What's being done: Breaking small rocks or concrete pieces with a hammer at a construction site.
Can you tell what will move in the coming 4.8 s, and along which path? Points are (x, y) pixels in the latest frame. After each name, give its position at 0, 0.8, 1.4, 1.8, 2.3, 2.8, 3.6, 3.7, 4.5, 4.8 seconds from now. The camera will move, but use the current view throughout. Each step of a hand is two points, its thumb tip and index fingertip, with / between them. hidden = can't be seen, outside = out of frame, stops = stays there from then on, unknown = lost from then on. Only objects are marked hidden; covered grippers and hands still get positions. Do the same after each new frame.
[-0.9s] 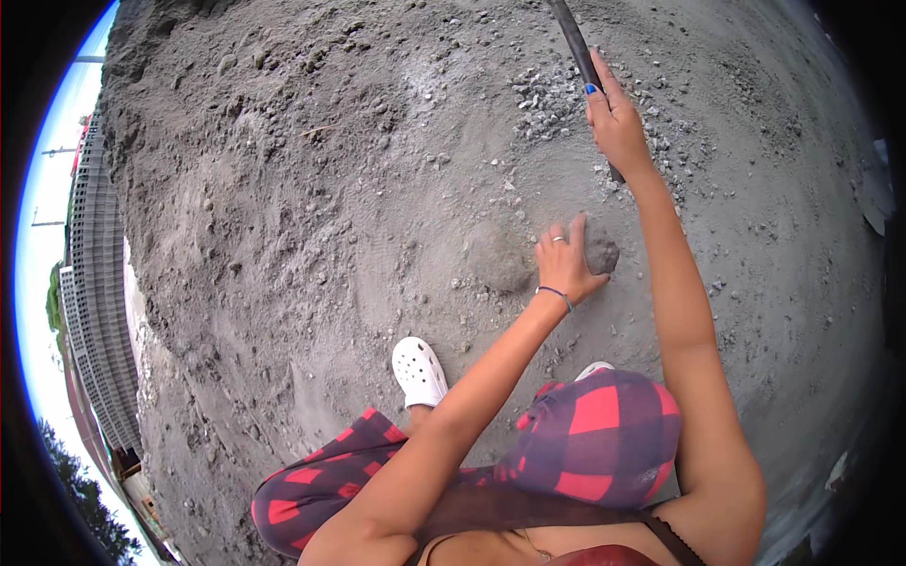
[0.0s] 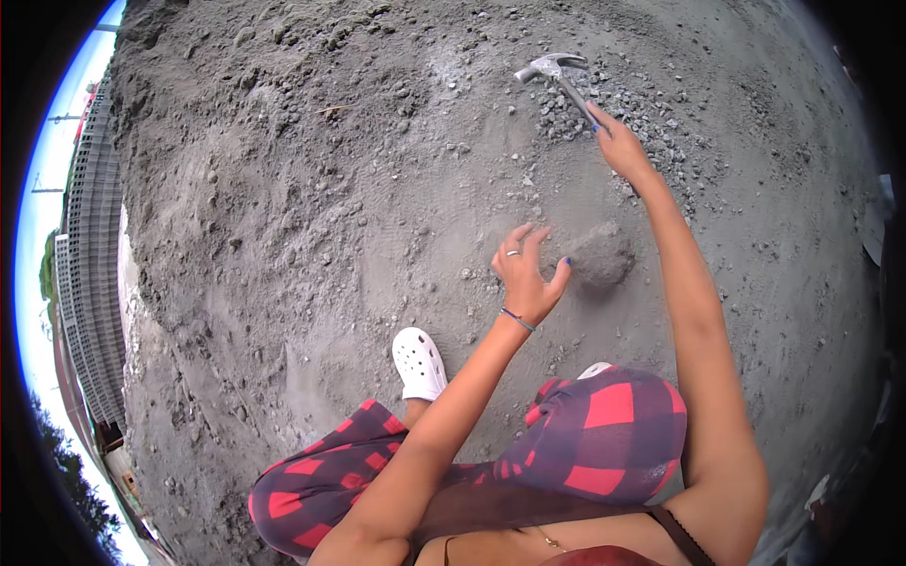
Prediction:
claw hammer with dark handle: (579, 103) (623, 70) (637, 85) (631, 123) (647, 160) (753, 180) (724, 247) (722, 265) (685, 275) (657, 317)
rough round gray rock: (600, 258) (594, 253) (591, 253) (592, 255) (598, 253) (593, 254) (596, 254) (596, 255) (587, 271) (587, 300)
left hand: (562, 264)/(545, 231) (596, 283)/(569, 229) (594, 286)/(567, 229) (596, 287)/(570, 230) (598, 287)/(574, 228) (596, 287)/(578, 226) (594, 288)/(576, 229) (594, 287)/(577, 228) (585, 301)/(569, 241) (584, 329)/(567, 271)
right hand: (598, 124)/(588, 99) (626, 96)/(624, 57) (640, 119)/(637, 84) (644, 145)/(641, 120) (656, 192)/(655, 167) (747, 221)/(758, 193) (721, 271)/(727, 246) (720, 290)/(725, 265) (690, 320)/(693, 292) (665, 354)/(666, 329)

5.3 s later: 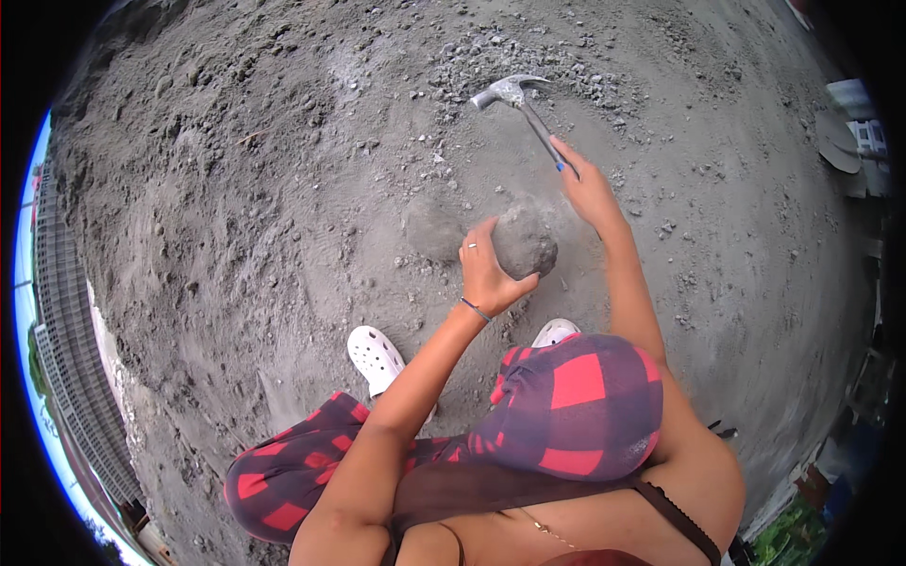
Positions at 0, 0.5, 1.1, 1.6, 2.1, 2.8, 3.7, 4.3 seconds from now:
claw hammer with dark handle: (542, 134) (513, 186) (653, 308) (613, 108) (597, 156) (595, 191) (724, 168) (726, 175)
rough round gray rock: (524, 243) (525, 265) (522, 196) (524, 173) (524, 169) (545, 173) (524, 175) (528, 170)
left hand: (537, 275)/(503, 219) (529, 297)/(500, 242) (529, 222)/(491, 170) (533, 196)/(496, 147) (523, 201)/(504, 141) (550, 202)/(515, 150) (544, 201)/(505, 150) (547, 197)/(502, 149)
right hand: (575, 169)/(565, 143) (539, 214)/(528, 191) (651, 347)/(658, 320) (619, 136)/(618, 116) (603, 186)/(612, 183) (593, 213)/(592, 228) (671, 210)/(650, 215) (664, 201)/(646, 203)

